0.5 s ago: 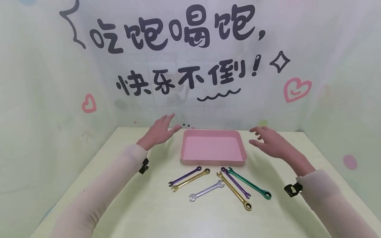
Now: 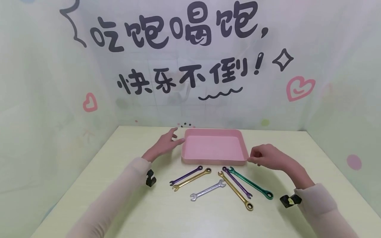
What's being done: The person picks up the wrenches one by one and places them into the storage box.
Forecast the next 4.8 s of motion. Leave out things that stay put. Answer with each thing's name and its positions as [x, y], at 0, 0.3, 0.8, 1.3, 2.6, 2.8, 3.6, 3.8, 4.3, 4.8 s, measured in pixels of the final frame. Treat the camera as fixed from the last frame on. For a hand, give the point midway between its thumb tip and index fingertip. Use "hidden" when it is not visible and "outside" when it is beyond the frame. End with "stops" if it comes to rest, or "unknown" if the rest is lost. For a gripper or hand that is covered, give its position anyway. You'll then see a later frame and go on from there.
green combination wrench: [250, 182] [250, 182] [250, 182] [250, 183] [253, 179] [252, 179] [254, 175] [253, 172] [250, 158] [245, 152]
left hand: [176, 133] [180, 140] [181, 146] [181, 147] [181, 147] [181, 147] [182, 147] stops
right hand: [243, 162] [242, 173] [243, 181] [243, 183] [245, 181] [245, 180] [247, 176] [247, 174] [244, 161] [239, 154]

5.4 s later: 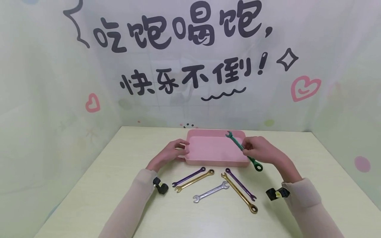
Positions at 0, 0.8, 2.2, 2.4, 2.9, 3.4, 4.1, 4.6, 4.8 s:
green combination wrench: [244, 151] [240, 143] [238, 143] [238, 147] [237, 150] stops
right hand: [238, 152] [234, 143] [232, 142] [232, 143] [233, 147] [232, 151] [232, 154] [231, 149] [229, 149]

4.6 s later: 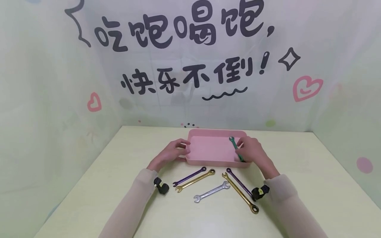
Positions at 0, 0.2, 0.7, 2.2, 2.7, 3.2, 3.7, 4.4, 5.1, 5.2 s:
purple combination wrench: [241, 184] [241, 184] [241, 184] [244, 182] [245, 181] [243, 172] [243, 166] [241, 159] [242, 150] [242, 148]
right hand: [232, 149] [230, 149] [233, 178] [239, 183] [239, 183] [240, 175] [239, 169] [237, 163] [237, 153] [237, 151]

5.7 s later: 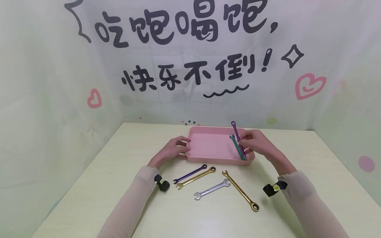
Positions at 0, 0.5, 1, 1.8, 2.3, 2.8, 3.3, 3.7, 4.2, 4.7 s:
purple combination wrench: [239, 139] [234, 138] [232, 138] [231, 144] [232, 148] stops
right hand: [232, 142] [229, 141] [226, 142] [226, 145] [227, 147] [227, 148] [227, 146] [227, 146] [225, 145] [228, 158]

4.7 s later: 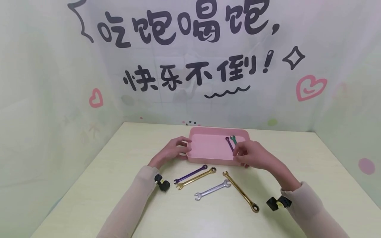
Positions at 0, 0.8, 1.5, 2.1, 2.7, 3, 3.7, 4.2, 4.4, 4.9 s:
gold combination wrench: [240, 191] [240, 191] [241, 191] [242, 191] [243, 187] [242, 187] [244, 180] [245, 175] [245, 175] [245, 172]
right hand: [229, 159] [232, 189] [233, 192] [234, 191] [235, 188] [235, 188] [236, 180] [238, 176] stops

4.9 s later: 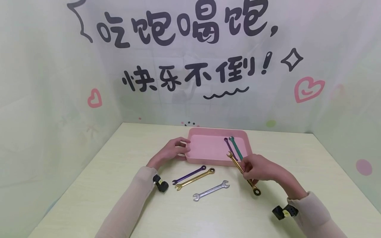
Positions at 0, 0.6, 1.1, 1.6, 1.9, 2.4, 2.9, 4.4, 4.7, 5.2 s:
gold combination wrench: [243, 173] [242, 167] [241, 164] [239, 161] [237, 158] [232, 153] [230, 144] [224, 137] [223, 142] [224, 148]
right hand: [237, 175] [237, 170] [235, 166] [234, 163] [231, 160] [225, 153] [223, 146] [218, 139] [218, 143] [219, 148]

